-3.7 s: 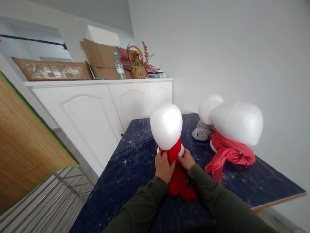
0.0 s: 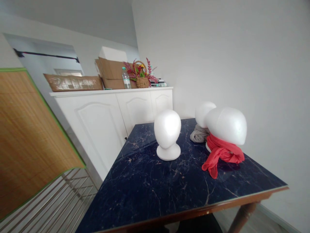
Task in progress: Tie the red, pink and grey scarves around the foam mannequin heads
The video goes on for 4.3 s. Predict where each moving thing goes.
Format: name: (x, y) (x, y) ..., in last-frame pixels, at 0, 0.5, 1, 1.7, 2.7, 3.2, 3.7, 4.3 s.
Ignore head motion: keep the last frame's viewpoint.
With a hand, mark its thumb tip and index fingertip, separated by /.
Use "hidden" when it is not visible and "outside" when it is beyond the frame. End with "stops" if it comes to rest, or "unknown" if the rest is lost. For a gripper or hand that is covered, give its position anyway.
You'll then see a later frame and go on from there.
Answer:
white foam mannequin head: (168, 131) (168, 131) (168, 131) (168, 131) (149, 123) (123, 127) (128, 125) (129, 125)
red scarf: (164, 196) (143, 195) (142, 166) (144, 159) (144, 168) stops

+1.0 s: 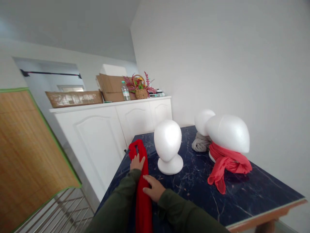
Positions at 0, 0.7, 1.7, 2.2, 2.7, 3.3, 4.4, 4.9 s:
white foam mannequin head: (168, 143) (168, 143) (149, 134) (122, 139) (128, 137) (129, 137) (126, 139) (126, 139)
white foam mannequin head: (228, 135) (228, 135) (228, 135) (228, 135) (228, 135) (228, 135) (225, 134) (198, 140)
red scarf: (143, 183) (145, 174) (145, 185) stops
pink scarf: (227, 163) (227, 163) (227, 163) (227, 163) (227, 163) (227, 163) (225, 161) (200, 169)
right hand: (144, 190)/(142, 176) (152, 180)/(148, 177) (169, 161)/(171, 154) (167, 162)/(168, 156) (165, 162)/(166, 157) (170, 159)/(170, 156) (237, 148)/(232, 150) unknown

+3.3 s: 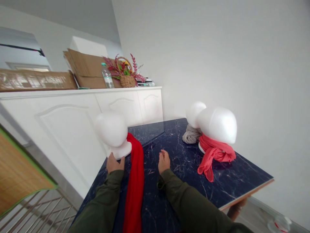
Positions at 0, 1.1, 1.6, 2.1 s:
white foam mannequin head: (217, 127) (215, 127) (190, 133) (162, 140)
pink scarf: (215, 153) (213, 153) (191, 162) (166, 173)
left hand: (123, 157)/(112, 152) (131, 162)/(132, 160) (134, 163)/(136, 161) (165, 188)/(163, 170)
right hand: (161, 154)/(161, 150) (226, 140)/(221, 142) unknown

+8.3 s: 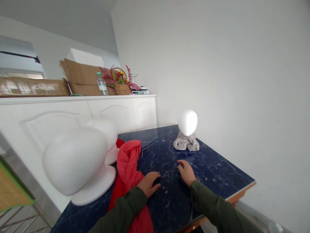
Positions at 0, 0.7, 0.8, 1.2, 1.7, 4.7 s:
white foam mannequin head: (187, 123) (187, 123) (188, 123) (189, 125) (174, 138) (179, 148)
grey scarf: (186, 143) (183, 142) (184, 142) (187, 144) (172, 169) hidden
left hand: (160, 185)/(162, 177) (159, 189)/(161, 180) (159, 189)/(161, 179) (159, 189)/(161, 179) (160, 185)/(160, 169) outside/(196, 192)
right hand: (180, 166)/(178, 161) (186, 146)/(193, 140) (187, 146)/(192, 142) (193, 144)/(194, 143) (178, 168)/(178, 162) unknown

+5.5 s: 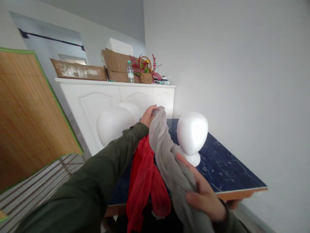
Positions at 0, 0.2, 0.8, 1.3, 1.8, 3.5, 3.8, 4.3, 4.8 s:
white foam mannequin head: (192, 135) (192, 135) (191, 135) (191, 135) (98, 157) (84, 160) stops
grey scarf: (173, 167) (153, 168) (154, 150) stops
left hand: (156, 115)/(158, 111) (154, 125)/(154, 121) (185, 158)/(181, 141) (184, 152)/(177, 138) (106, 182)/(103, 173) (162, 224)/(172, 222) (190, 158)/(193, 156) (174, 147)/(176, 147) (175, 150)/(177, 148)

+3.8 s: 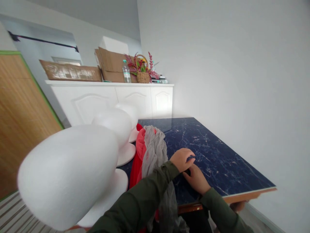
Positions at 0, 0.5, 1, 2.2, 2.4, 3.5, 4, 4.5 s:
left hand: (194, 161)/(196, 158) (175, 149)/(178, 148) (177, 152)/(179, 150) (178, 153)/(179, 149) (178, 153)/(179, 149) (186, 153)/(189, 142) unknown
right hand: (186, 173)/(183, 167) (175, 149)/(173, 150) stops

